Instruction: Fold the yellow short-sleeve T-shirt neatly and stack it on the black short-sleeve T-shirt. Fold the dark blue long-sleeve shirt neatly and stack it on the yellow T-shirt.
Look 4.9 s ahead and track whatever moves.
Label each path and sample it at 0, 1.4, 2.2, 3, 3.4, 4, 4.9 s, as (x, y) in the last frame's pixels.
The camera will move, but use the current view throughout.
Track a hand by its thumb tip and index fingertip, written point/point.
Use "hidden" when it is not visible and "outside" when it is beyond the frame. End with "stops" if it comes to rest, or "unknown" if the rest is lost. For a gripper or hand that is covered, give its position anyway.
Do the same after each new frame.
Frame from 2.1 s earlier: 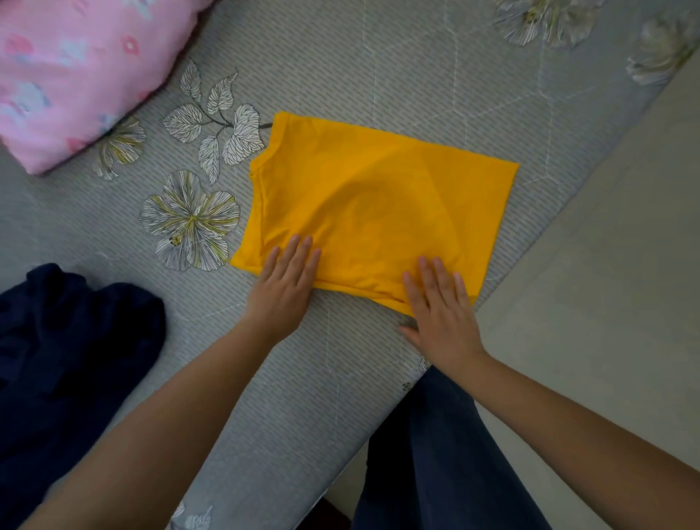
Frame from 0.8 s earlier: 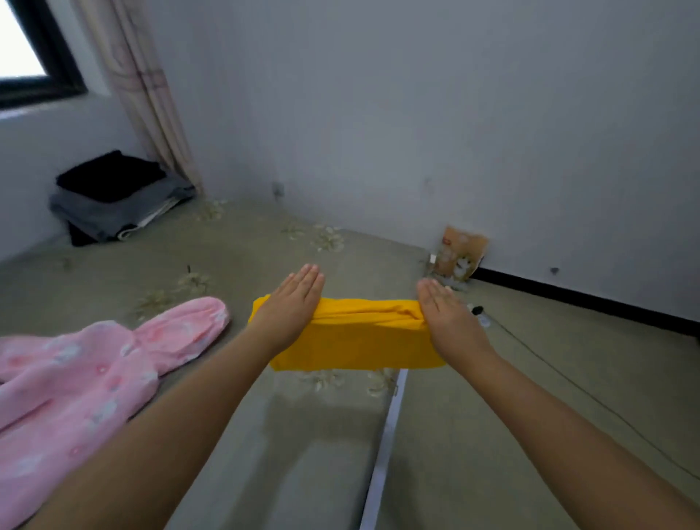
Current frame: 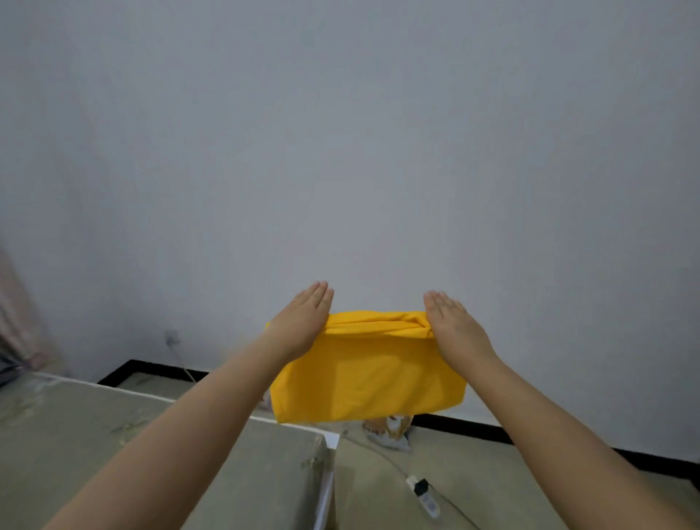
yellow short-sleeve T-shirt: (370, 366) (189, 281) (5, 285) outside outside outside hidden
left hand: (306, 310)/(330, 275) (153, 274)/(146, 262) outside outside outside outside (289, 295)/(302, 292)
right hand: (437, 314)/(426, 281) (197, 252)/(185, 247) (4, 266)/outside outside outside outside (276, 299)/(280, 306)

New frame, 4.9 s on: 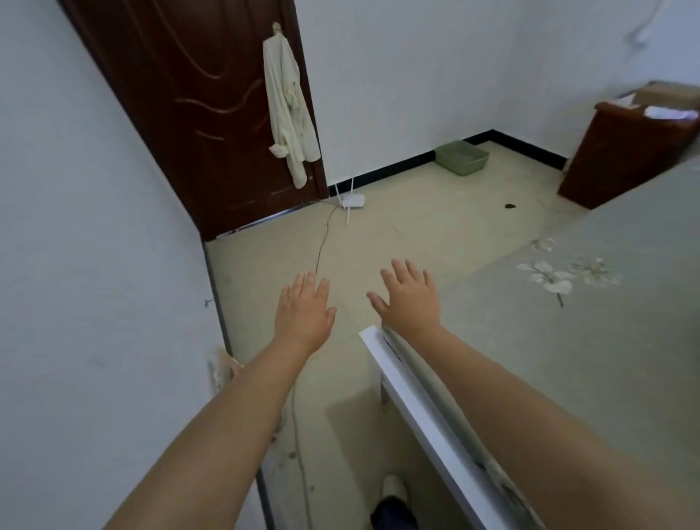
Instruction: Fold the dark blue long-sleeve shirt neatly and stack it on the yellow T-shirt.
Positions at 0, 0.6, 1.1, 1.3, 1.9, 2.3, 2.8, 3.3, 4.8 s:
left hand: (334, 301)/(325, 270) (307, 186)/(306, 172) (389, 127)/(394, 116) (433, 128)/(441, 118) (549, 110)/(561, 101) (636, 91)/(650, 83) outside outside outside
right hand: (370, 292)/(383, 267) (347, 183)/(357, 173) (407, 137)/(422, 134) (444, 136)/(460, 134) (580, 137)/(600, 136) (671, 122)/(693, 124) outside outside (660, 200)/(655, 206)

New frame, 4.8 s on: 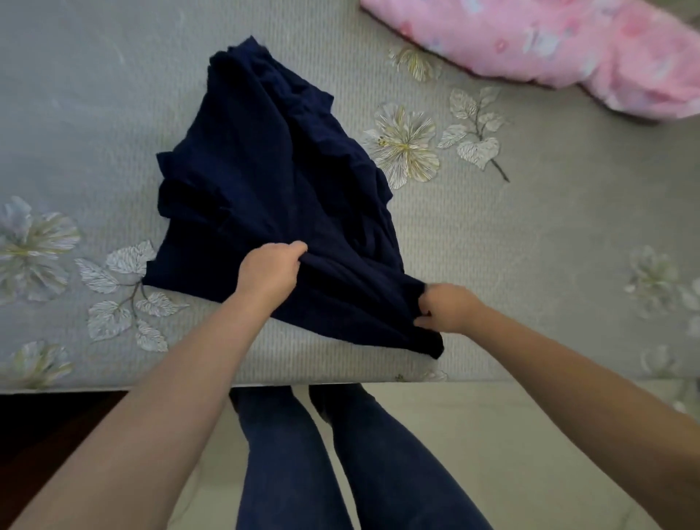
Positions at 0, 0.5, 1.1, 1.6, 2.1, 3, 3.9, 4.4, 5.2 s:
dark blue long-sleeve shirt: (279, 208) (278, 238) (314, 261) (310, 278) (332, 283) (383, 30) hidden hidden hidden
left hand: (290, 252)/(295, 251) (214, 378)/(221, 367) (316, 213)/(308, 202) (227, 240)/(223, 207) (279, 240)/(269, 229) unknown
right hand: (417, 317)/(428, 314) (321, 231)/(327, 201) (437, 306)/(432, 302) (392, 261)/(402, 256) (449, 271)/(462, 265) unknown

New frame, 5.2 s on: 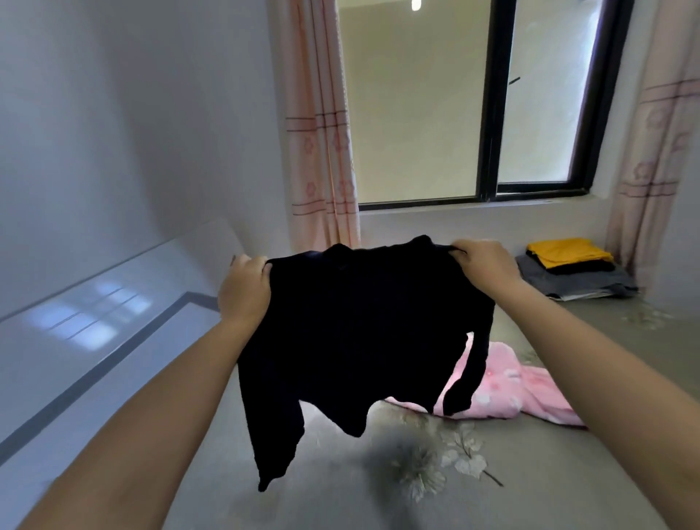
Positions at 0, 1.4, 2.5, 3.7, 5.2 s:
dark blue long-sleeve shirt: (366, 328) (355, 514) (355, 506) (321, 506) (372, 523)
left hand: (261, 260)/(261, 273) (286, 425)/(283, 430) (314, 429)/(306, 427) (259, 482)/(265, 466) (314, 454)/(317, 454)
right hand: (452, 247)/(447, 251) (407, 403)/(410, 401) (386, 427)/(386, 414) (341, 502)/(341, 483) (425, 476)/(433, 463)

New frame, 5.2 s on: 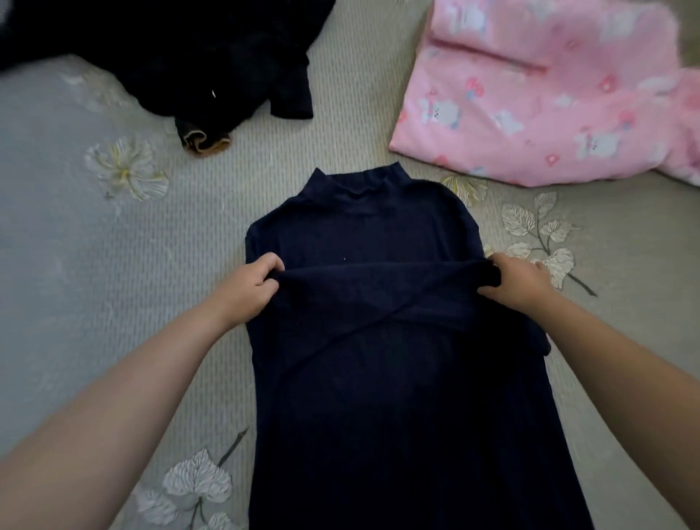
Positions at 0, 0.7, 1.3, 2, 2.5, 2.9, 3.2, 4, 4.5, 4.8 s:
dark blue long-sleeve shirt: (399, 372) (398, 381) (379, 395) (381, 383) (384, 378) (380, 365) (378, 368) (378, 368) (392, 366) (397, 385)
left hand: (275, 278)/(283, 283) (270, 358)/(277, 348) (196, 318)/(210, 298) (200, 301)/(206, 298) (209, 297)/(202, 285) (180, 260)/(175, 252) (267, 356)/(248, 334) (396, 444)/(373, 398) (403, 443)/(382, 401) (415, 443)/(393, 398)
right hand: (480, 288)/(489, 261) (510, 287)/(497, 267) (437, 294)/(434, 274) (463, 284)/(464, 278) (463, 283)/(458, 281) (450, 251)/(445, 242) (411, 302)/(416, 280) (589, 482)/(587, 498) outside outside

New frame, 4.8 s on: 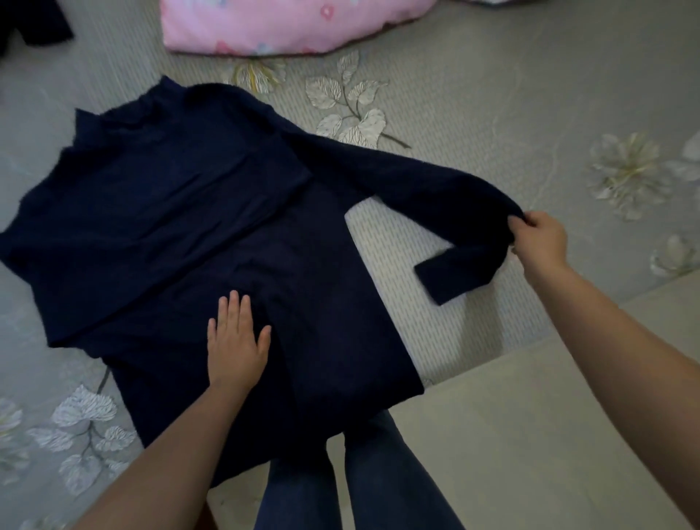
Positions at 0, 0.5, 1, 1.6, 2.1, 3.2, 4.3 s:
dark blue long-sleeve shirt: (224, 279) (218, 292) (229, 286) (218, 287) (215, 278) (222, 271) (221, 272)
left hand: (264, 323)/(238, 293) (84, 353)/(38, 337) (89, 329)/(68, 338) (15, 311)/(13, 295) (44, 337)/(51, 307) (57, 270)/(44, 278) (149, 268)/(124, 244)
right hand: (509, 218)/(506, 229) (155, 185)/(142, 196) (270, 243)/(248, 208) (303, 164)/(294, 160) (259, 98)/(268, 109) (271, 216)/(272, 188) (295, 104)/(292, 97)

